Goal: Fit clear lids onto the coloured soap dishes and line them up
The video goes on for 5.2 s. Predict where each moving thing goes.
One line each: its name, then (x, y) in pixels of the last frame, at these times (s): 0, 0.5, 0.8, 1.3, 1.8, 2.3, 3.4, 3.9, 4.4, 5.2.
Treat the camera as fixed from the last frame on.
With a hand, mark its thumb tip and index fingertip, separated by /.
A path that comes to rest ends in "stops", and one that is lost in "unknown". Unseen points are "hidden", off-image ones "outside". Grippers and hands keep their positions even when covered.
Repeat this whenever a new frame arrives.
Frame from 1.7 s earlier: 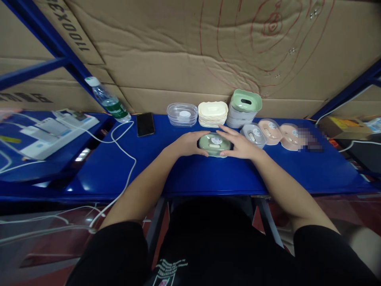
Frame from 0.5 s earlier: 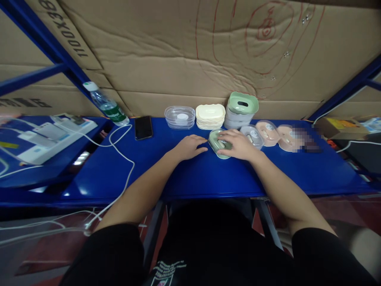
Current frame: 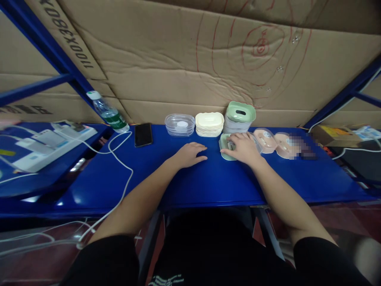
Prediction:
green slotted soap dish: (240, 112) (240, 112) (240, 111) (243, 98) (207, 141) (207, 163) (205, 163) (206, 161) (204, 154) (200, 143)
cream soap dish base: (210, 120) (210, 120) (210, 120) (210, 120) (210, 120) (210, 120) (208, 119) (209, 103) (207, 147) (206, 172)
left hand: (206, 157)/(207, 150) (206, 158)/(208, 149) (207, 159)/(208, 150) (209, 157)/(210, 142) (210, 159)/(201, 123) (207, 180)/(212, 155) (201, 145)/(201, 142) (205, 171)/(209, 146) (198, 142)/(198, 133) (201, 155)/(199, 150)
right hand: (220, 150)/(225, 142) (226, 135)/(227, 131) (234, 121)/(233, 118) (238, 113)/(234, 115) (213, 153)/(215, 154) (225, 138)/(225, 140) (215, 125)/(212, 125) (219, 116)/(215, 116) (220, 147)/(221, 149) (209, 161)/(207, 162)

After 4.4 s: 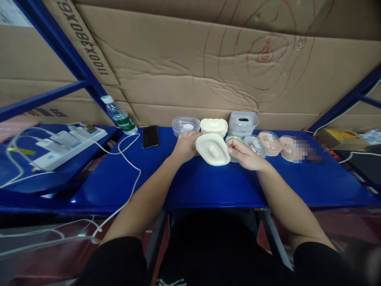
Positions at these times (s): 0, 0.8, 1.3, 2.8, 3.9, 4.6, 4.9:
green slotted soap dish: (209, 157) (205, 145) (205, 145) (210, 172) (209, 165) stops
cream soap dish base: (213, 149) (211, 174) (212, 176) (209, 183) (207, 173) stops
left hand: (204, 144)/(203, 136) (207, 157)/(205, 153) (204, 155)/(202, 138) (210, 173)/(208, 162) (203, 154)/(207, 149) (204, 151)/(208, 153) (205, 151)/(207, 155)
right hand: (227, 149)/(226, 151) (214, 163)/(212, 164) (213, 159)/(210, 156) (215, 186)/(203, 162) (211, 179)/(203, 157) stops

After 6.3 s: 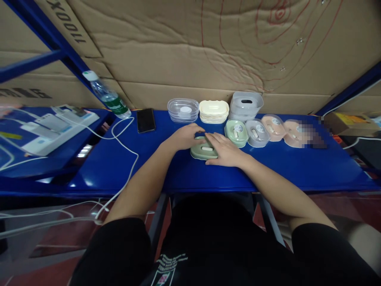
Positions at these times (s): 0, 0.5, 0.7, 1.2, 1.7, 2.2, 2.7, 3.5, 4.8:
clear plastic lid: (183, 108) (183, 108) (182, 106) (221, 117) (211, 129) (204, 145) (203, 147) (203, 147) (206, 142)
left hand: (204, 138)/(205, 133) (180, 116)/(178, 112) (180, 114)/(177, 111) (209, 130)/(211, 128) (213, 143)/(216, 144) (196, 119)/(195, 128) (202, 132)/(199, 137) (202, 133)/(200, 135) (205, 135)/(202, 129)
right hand: (205, 165)/(203, 134) (204, 169)/(199, 136) (204, 168)/(199, 135) (210, 143)/(230, 106) (210, 146)/(214, 114) (205, 158)/(203, 136) (205, 163)/(201, 135) (205, 164)/(200, 137) (206, 159)/(208, 132)

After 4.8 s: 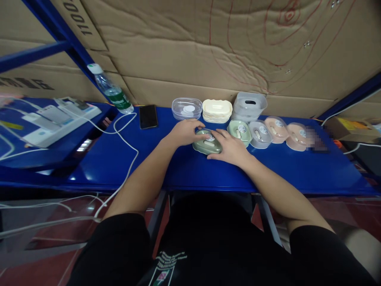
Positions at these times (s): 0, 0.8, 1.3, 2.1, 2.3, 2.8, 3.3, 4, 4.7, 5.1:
green slotted soap dish: (207, 144) (214, 138) (216, 136) (219, 134) stops
clear plastic lid: (208, 141) (214, 134) (217, 132) (219, 131) stops
cream soap dish base: (217, 107) (217, 107) (217, 107) (216, 108) (216, 102) (208, 122) (221, 136) (223, 163) stops
grey slotted soap dish: (251, 102) (251, 102) (251, 102) (251, 102) (251, 102) hidden hidden (251, 102) (255, 99) (258, 92)
left hand: (207, 134)/(205, 128) (210, 135)/(209, 127) (214, 142)/(212, 126) (220, 140)/(212, 125) (217, 137)/(211, 123) (220, 147)/(185, 97) (224, 157)/(220, 113) (224, 181)/(231, 157) (227, 177)/(230, 158) (228, 172)/(232, 153)
right hand: (207, 158)/(210, 131) (212, 148)/(212, 134) (222, 128)/(221, 119) (228, 111)/(225, 113) (229, 110)/(226, 110) (214, 143)/(217, 144) (248, 114)/(246, 113) (249, 118)/(247, 106) (252, 114)/(249, 112) (246, 109)/(253, 109)

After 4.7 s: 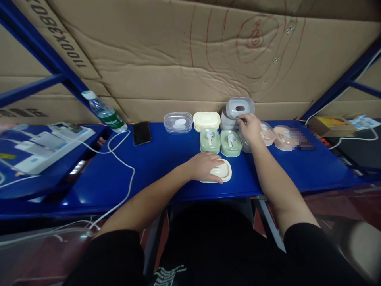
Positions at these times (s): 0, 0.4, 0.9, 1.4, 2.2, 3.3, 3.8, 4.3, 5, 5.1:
grey slotted soap dish: (240, 108) (240, 103) (209, 134) (210, 139) (217, 162) (215, 166) (214, 167) (212, 167) (202, 167) (202, 167)
left hand: (222, 183)/(224, 164) (223, 178)/(225, 159) (217, 156)/(193, 117) (213, 159)/(199, 117) (217, 179)/(224, 154) (215, 185)/(221, 159) (210, 183)/(222, 159) (210, 188)/(221, 162) (186, 132)/(182, 122) (184, 132)/(182, 125)
right hand: (239, 121)/(236, 119) (232, 118)/(238, 117) (214, 143)/(208, 142) (219, 155)/(213, 154) (219, 148)/(217, 141) (223, 179)/(216, 160) (222, 181)/(215, 161) (219, 180)/(214, 161) (210, 180)/(204, 159) (210, 181)/(203, 159)

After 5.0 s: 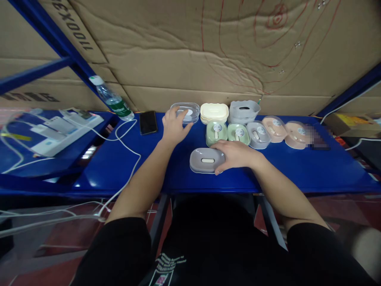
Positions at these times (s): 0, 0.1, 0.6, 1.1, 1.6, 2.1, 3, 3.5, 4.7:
clear plastic lid: (185, 112) (185, 111) (184, 111) (182, 105) (200, 104) (216, 127) (206, 150) (206, 155) (206, 158)
left hand: (192, 124)/(188, 113) (190, 123)/(188, 116) (186, 121)/(186, 120) (184, 116)/(183, 114) (207, 126)/(200, 127) (221, 149)/(215, 147) (197, 158)/(203, 144) (198, 160)/(200, 150) (201, 157)/(200, 152)
right hand: (214, 174)/(209, 152) (214, 175)/(208, 152) (214, 175)/(207, 151) (212, 174)/(205, 151) (209, 158)/(212, 147) (211, 149)/(223, 108) (209, 169)/(207, 140) (211, 172)/(205, 144) (213, 175)/(209, 152)

